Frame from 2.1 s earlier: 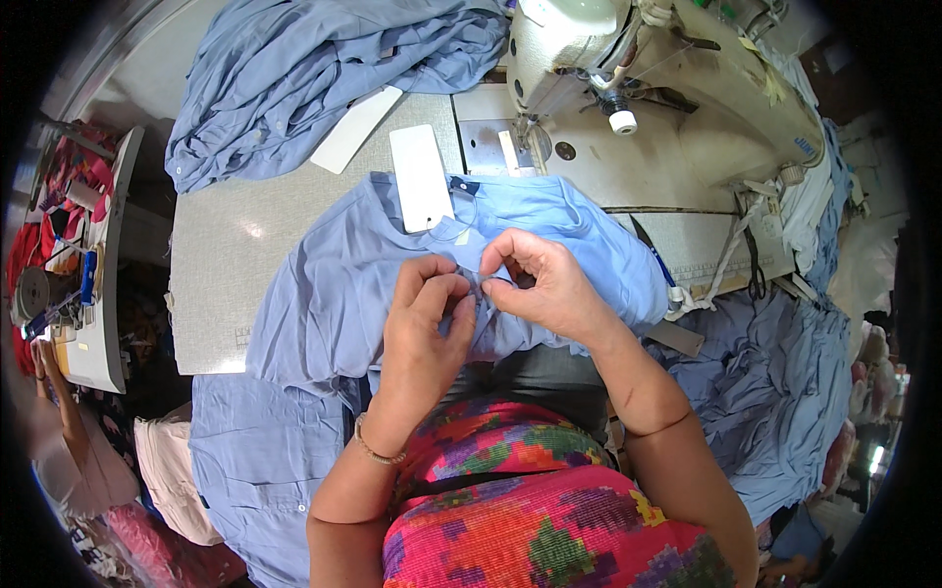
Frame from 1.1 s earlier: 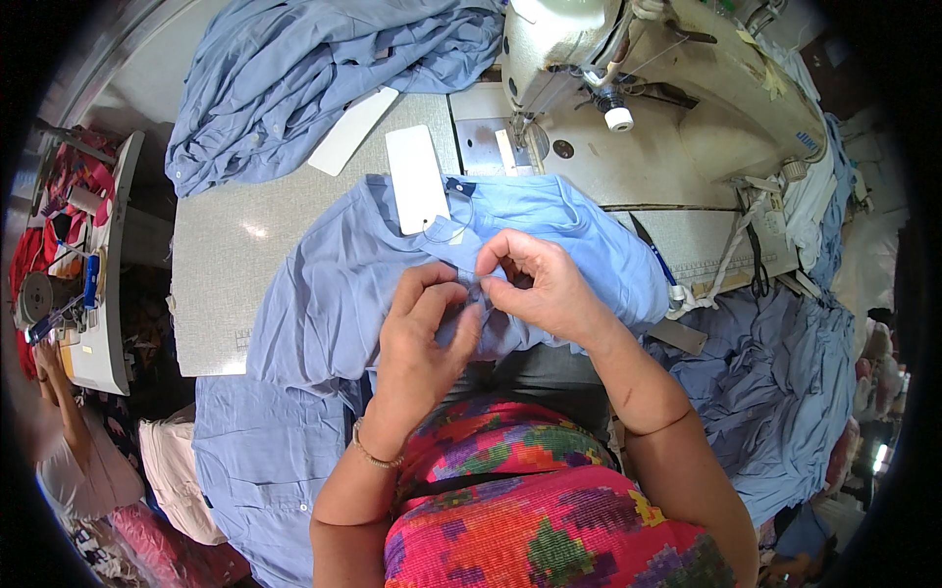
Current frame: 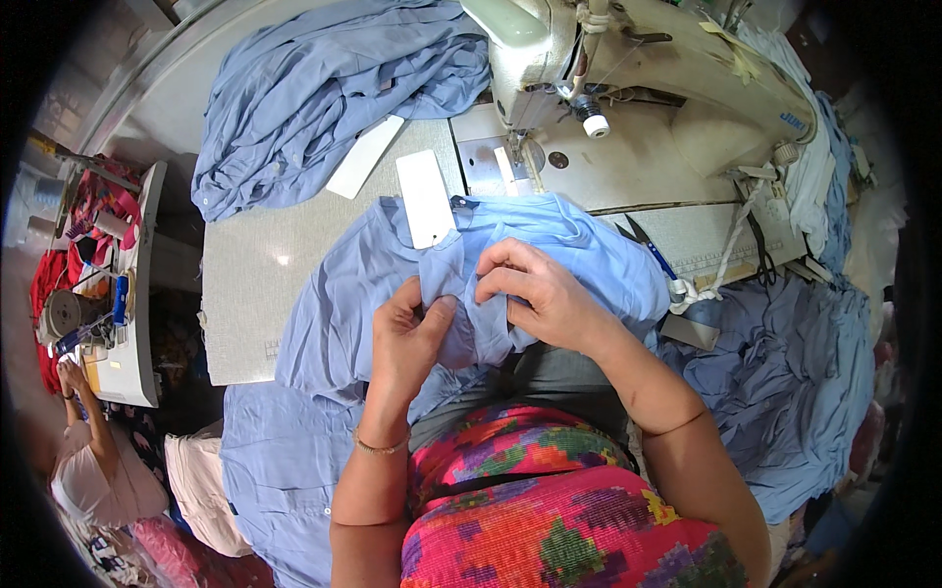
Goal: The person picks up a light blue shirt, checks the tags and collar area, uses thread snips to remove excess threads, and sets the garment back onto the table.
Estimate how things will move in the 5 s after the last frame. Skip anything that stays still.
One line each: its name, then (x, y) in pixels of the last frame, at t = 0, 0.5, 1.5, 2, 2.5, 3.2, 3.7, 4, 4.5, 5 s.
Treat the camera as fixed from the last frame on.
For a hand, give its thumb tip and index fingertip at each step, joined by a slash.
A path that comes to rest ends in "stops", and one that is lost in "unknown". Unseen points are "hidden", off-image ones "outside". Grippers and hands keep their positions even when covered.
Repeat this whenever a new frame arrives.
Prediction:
left hand: (449, 300)/(456, 292) (455, 298)/(460, 295) (455, 308)/(426, 251) (455, 310)/(428, 250) (453, 310)/(426, 248) (454, 312)/(429, 249) (449, 310)/(427, 249) (448, 311)/(425, 248) (457, 320)/(425, 248) (459, 316)/(426, 246)
right hand: (510, 303)/(486, 290) (513, 292)/(493, 282) (487, 278)/(456, 244) (478, 303)/(455, 255) (481, 305)/(455, 257) (479, 296)/(456, 260) (487, 318)/(449, 265) (482, 325)/(452, 268) (480, 329)/(447, 274) (491, 301)/(454, 269)

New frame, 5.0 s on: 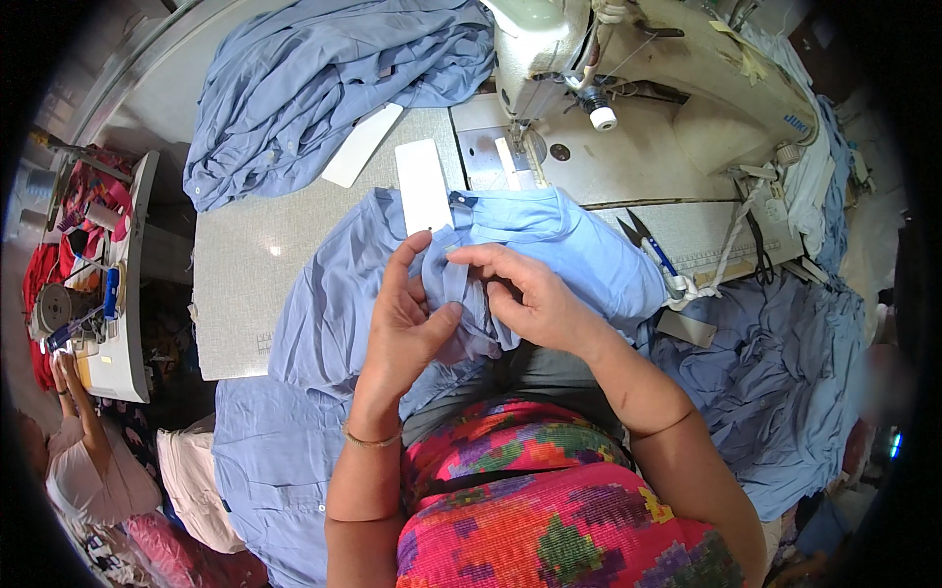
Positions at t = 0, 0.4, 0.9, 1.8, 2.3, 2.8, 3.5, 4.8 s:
light blue shirt with white hang tag: (461, 284) (460, 286) (466, 285) (483, 270) (476, 289) stops
thread snips with blue handle: (655, 247) (655, 247) (655, 247) (655, 247) (655, 244) (553, 315) (509, 287) (671, 189)
left hand: (458, 309)/(424, 237) (457, 307)/(423, 237) (453, 306)/(426, 238) (469, 286)/(474, 274) (448, 267)/(453, 277) (452, 270)/(454, 284) (459, 276)/(459, 285) (453, 267)/(456, 278)
right hand: (490, 294)/(453, 260) (484, 284)/(462, 245) (495, 269)/(482, 236) (493, 307)/(471, 262) (649, 262)/(644, 227) (531, 324)/(532, 291) (491, 302)/(506, 286) (653, 198)/(649, 173)

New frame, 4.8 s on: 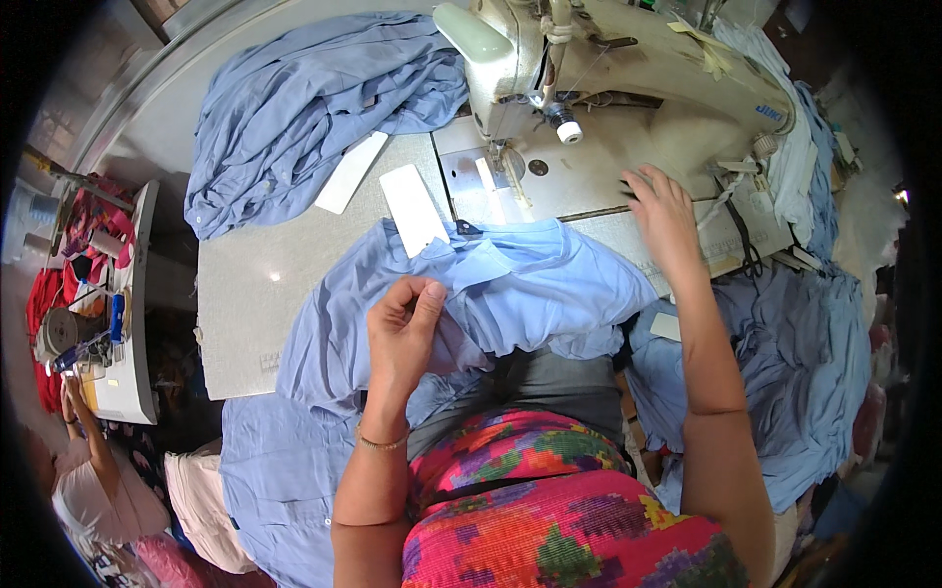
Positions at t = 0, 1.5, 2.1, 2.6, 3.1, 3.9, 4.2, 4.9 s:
light blue shirt with white hang tag: (459, 304) (473, 288) (475, 292) (473, 290) (475, 296) (489, 292) (469, 293) (473, 293)
thread snips with blue handle: (645, 193) (652, 197) (652, 197) (652, 197) (652, 197) (655, 194) (587, 238) (506, 277)
left hand: (439, 284)/(443, 295) (458, 281)/(444, 248) (446, 269)/(451, 271) (459, 285)/(445, 261) (461, 282)/(455, 285) (471, 282)/(477, 284) stops
right hand: (630, 203)/(625, 180) (480, 238)/(463, 262) (479, 239)/(476, 268) (477, 236)/(476, 266) (475, 239)/(478, 268) (659, 200)/(648, 183) (596, 244)/(586, 231) (514, 295)/(522, 273)

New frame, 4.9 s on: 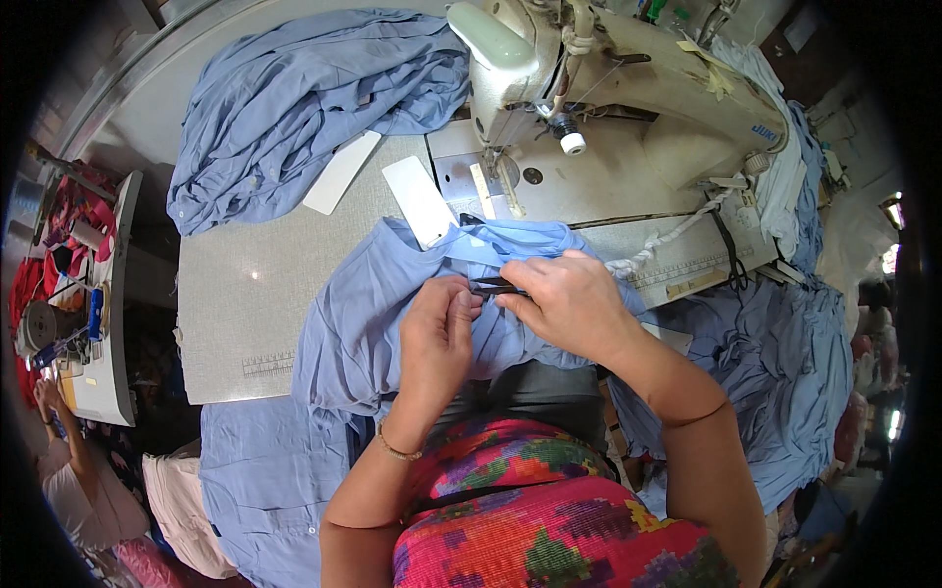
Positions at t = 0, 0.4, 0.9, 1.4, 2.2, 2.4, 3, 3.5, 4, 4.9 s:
thread snips with blue handle: (503, 287) (504, 281) (634, 198) (634, 198) (634, 198) (634, 198) (634, 198) (634, 198) (628, 200) (521, 299)
left hand: (463, 292)/(469, 292) (464, 292)/(469, 294) (459, 287)/(464, 289) (454, 286)/(462, 286) (473, 308)/(471, 307) (468, 307)/(468, 307) (476, 313)/(473, 307) (466, 310)/(468, 307) (470, 307)/(469, 305) (477, 308)/(473, 301)
right hand: (506, 304)/(516, 281) (506, 295)/(516, 277) (561, 244)/(573, 190) (487, 291)/(477, 230) (489, 296)/(469, 238) (490, 296)/(469, 240) (490, 293)/(471, 238) (490, 296)/(469, 243) (641, 212)/(629, 185) (516, 321)/(528, 294)

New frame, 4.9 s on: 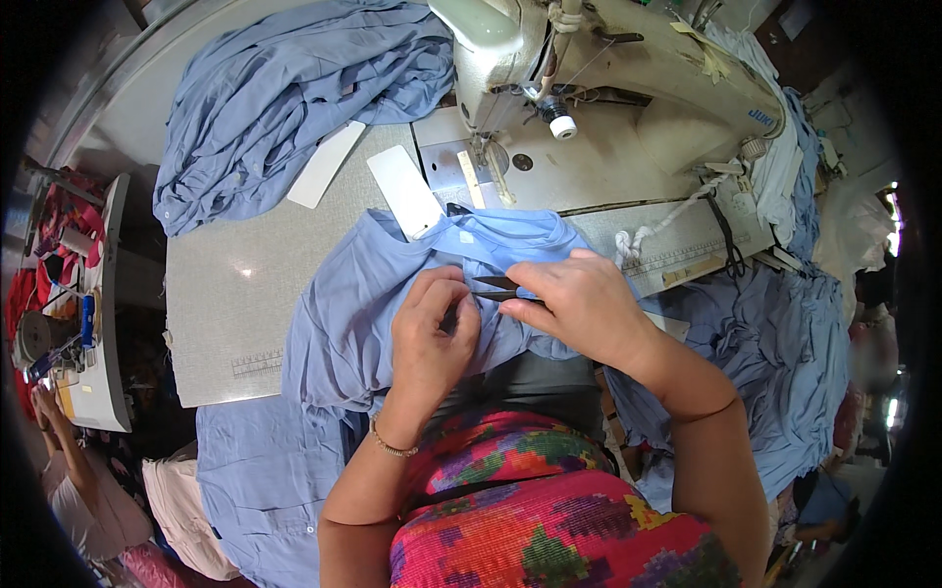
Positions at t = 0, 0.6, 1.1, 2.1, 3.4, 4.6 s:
thread snips with blue handle: (512, 290) (525, 262) (506, 275) stops
left hand: (467, 300)/(464, 293) (465, 301)/(462, 294) (468, 303)/(465, 293) (482, 313)/(472, 294) (470, 312)/(465, 302) (467, 313)/(465, 306)
right hand: (508, 312)/(520, 284) (529, 278)/(547, 262) (486, 305)/(486, 234) (492, 302)/(477, 239) (489, 305)/(477, 243) (486, 307)/(475, 248)

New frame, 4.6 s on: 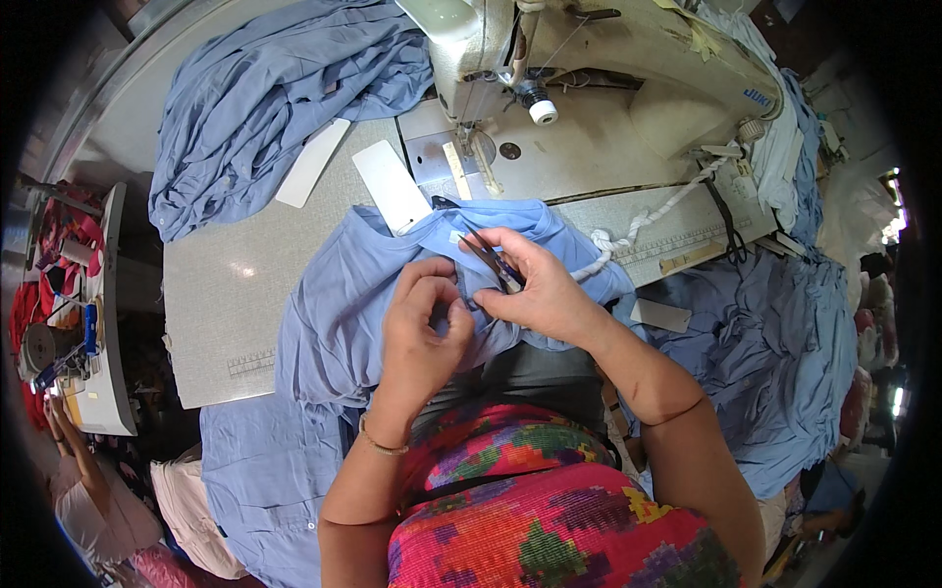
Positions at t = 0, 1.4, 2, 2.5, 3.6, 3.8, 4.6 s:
light blue shirt with white hang tag: (464, 282) (465, 283) (463, 284) (464, 283) (461, 281) (457, 293) (446, 300)
left hand: (457, 307)/(454, 300) (463, 312)/(458, 303) (458, 312)/(452, 308) (455, 309)/(449, 295) (501, 329)/(473, 292) (449, 300)/(437, 284) (407, 319)/(405, 279)
right hand: (476, 300)/(463, 240) (476, 300)/(466, 242) (476, 301)/(465, 244) (482, 292)/(467, 241) (479, 281)/(466, 239) (470, 281)/(455, 241) (485, 297)/(463, 255)

